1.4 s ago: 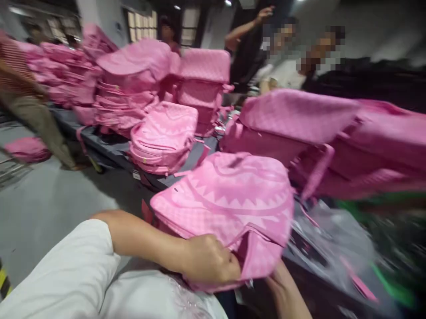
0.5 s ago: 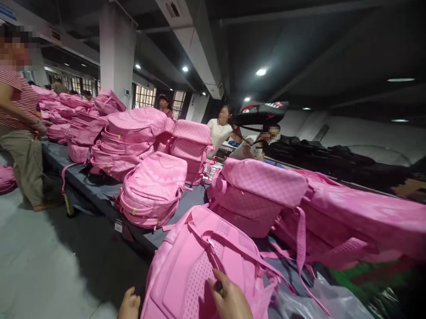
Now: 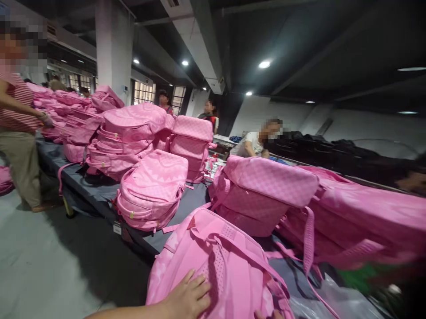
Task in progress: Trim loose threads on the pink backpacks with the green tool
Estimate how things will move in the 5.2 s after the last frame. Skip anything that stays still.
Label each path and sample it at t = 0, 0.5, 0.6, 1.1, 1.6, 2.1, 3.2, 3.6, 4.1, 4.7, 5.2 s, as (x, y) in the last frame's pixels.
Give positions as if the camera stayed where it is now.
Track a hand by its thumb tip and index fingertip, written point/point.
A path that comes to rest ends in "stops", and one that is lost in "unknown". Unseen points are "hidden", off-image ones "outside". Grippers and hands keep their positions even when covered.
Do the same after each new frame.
green pen-shaped thread trimmer: hidden (278, 317) outside (263, 290) outside (262, 288) (277, 290) (288, 294) (265, 297) (261, 293) (258, 291)
pink patterned backpack: (213, 270) (214, 269) (218, 271) (204, 271) (215, 273) (210, 264) (203, 265) (205, 260) (202, 258) stops
left hand: outside/(210, 296) (226, 316)/(225, 296) (217, 305)/(214, 289) (256, 262)/(255, 243) outside/(218, 312) (245, 282)/(238, 271) (231, 278)/(229, 274) (231, 282)/(227, 274) (230, 279)/(226, 281) stops

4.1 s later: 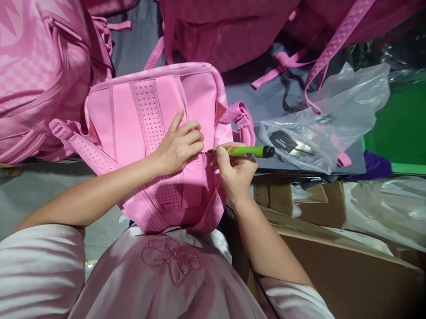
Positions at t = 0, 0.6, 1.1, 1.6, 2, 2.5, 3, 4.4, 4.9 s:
green pen-shaped thread trimmer: (243, 152) (239, 147) (235, 147) (233, 142) (229, 143) (249, 169) (206, 195) (202, 159) (199, 159)
pink patterned backpack: (160, 149) (160, 148) (159, 147) (159, 145) (162, 161) (164, 178) (188, 215) (181, 182) (181, 181)
left hand: (200, 149)/(197, 151) (198, 148)/(198, 151) (197, 148)/(198, 150) (198, 147)/(198, 151) (203, 148)/(199, 150) (199, 141)/(194, 131) (175, 157)/(177, 152) (182, 133)/(200, 102) (180, 135)/(200, 102)
right hand: (217, 147)/(217, 150) (214, 145)/(213, 150) (212, 143)/(212, 159) (212, 143)/(212, 155) (213, 143)/(211, 154) (233, 154)/(235, 137) (196, 175)/(182, 173) (193, 162)/(187, 157) (190, 161)/(184, 158)

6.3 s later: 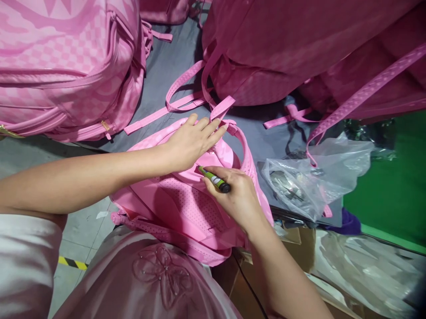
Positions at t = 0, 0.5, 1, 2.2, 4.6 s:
green pen-shaped thread trimmer: (214, 179) (208, 177) (190, 174) (177, 172) (335, 194)
pink patterned backpack: (190, 195) (194, 198) (198, 213) (181, 211) (188, 180)
left hand: (202, 152)/(227, 128) (196, 153)/(224, 123) (163, 151)/(194, 119) (156, 152)/(175, 114) (156, 151)/(175, 115)
right hand: (207, 178)/(202, 174) (201, 177)/(198, 168) (180, 174)/(179, 165) (165, 170)/(165, 162) (322, 184)/(310, 189)

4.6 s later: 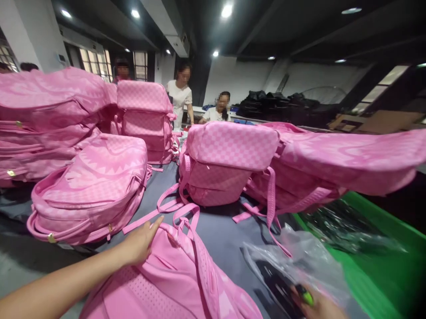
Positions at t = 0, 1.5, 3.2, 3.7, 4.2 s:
green pen-shaped thread trimmer: (305, 295) (157, 261) hidden hidden (238, 296)
pink patterned backpack: (170, 279) (167, 310) (241, 93) (243, 111) (243, 111)
pink patterned backpack: (93, 184) (93, 184) (93, 184) (93, 184) (77, 168)
left hand: (145, 247)/(162, 216) (134, 266)/(133, 243) (270, 96)/(277, 94) (170, 172)/(166, 150) (86, 175)/(84, 176)
right hand: (287, 282)/(286, 291) (154, 265)/(150, 261) unknown

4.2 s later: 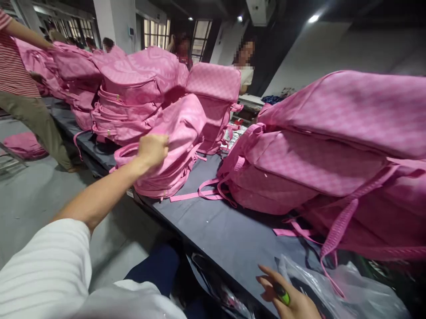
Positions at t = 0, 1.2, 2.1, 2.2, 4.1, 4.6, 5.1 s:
green pen-shaped thread trimmer: (281, 292) (267, 299) (263, 268) (253, 265) (238, 208) (237, 236) (235, 268)
pink patterned backpack: (166, 142) (204, 251) (204, 233) (200, 234) (203, 238) (199, 234) (196, 229)
left hand: (169, 149)/(166, 149) (225, 235)/(232, 230) (240, 240)/(240, 239) (240, 239)/(239, 238) unknown
right hand: (255, 276)/(251, 262) (251, 284)/(255, 269) (255, 267)/(269, 256) (249, 264)/(254, 253) (234, 229)/(240, 224) unknown

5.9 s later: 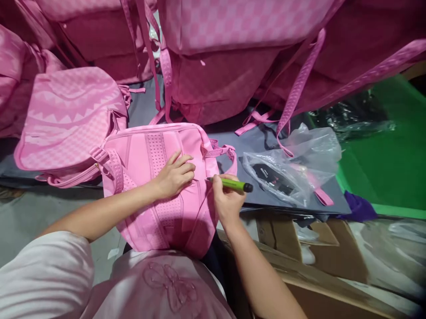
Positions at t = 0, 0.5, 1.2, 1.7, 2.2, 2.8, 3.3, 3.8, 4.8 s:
green pen-shaped thread trimmer: (231, 184) (222, 177) (212, 164) (212, 161) (213, 158) (209, 160) (213, 180) (204, 186) (177, 203)
pink patterned backpack: (162, 189) (160, 181) (159, 178) (158, 176) (160, 176) (161, 154) (154, 158) (137, 209) (177, 182)
left hand: (193, 180)/(191, 178) (196, 181)/(192, 180) (198, 182)/(194, 178) (193, 176)/(192, 178) (194, 178)/(192, 179) (191, 173)/(194, 175) (192, 168)/(189, 166) (162, 214)/(149, 206) (153, 173)/(169, 144)
right hand: (214, 175)/(214, 178) (205, 173)/(206, 178) (198, 169)/(206, 177) (200, 167)/(213, 174) (198, 167)/(210, 175) (201, 169)/(204, 173) (205, 174)/(203, 161) unknown

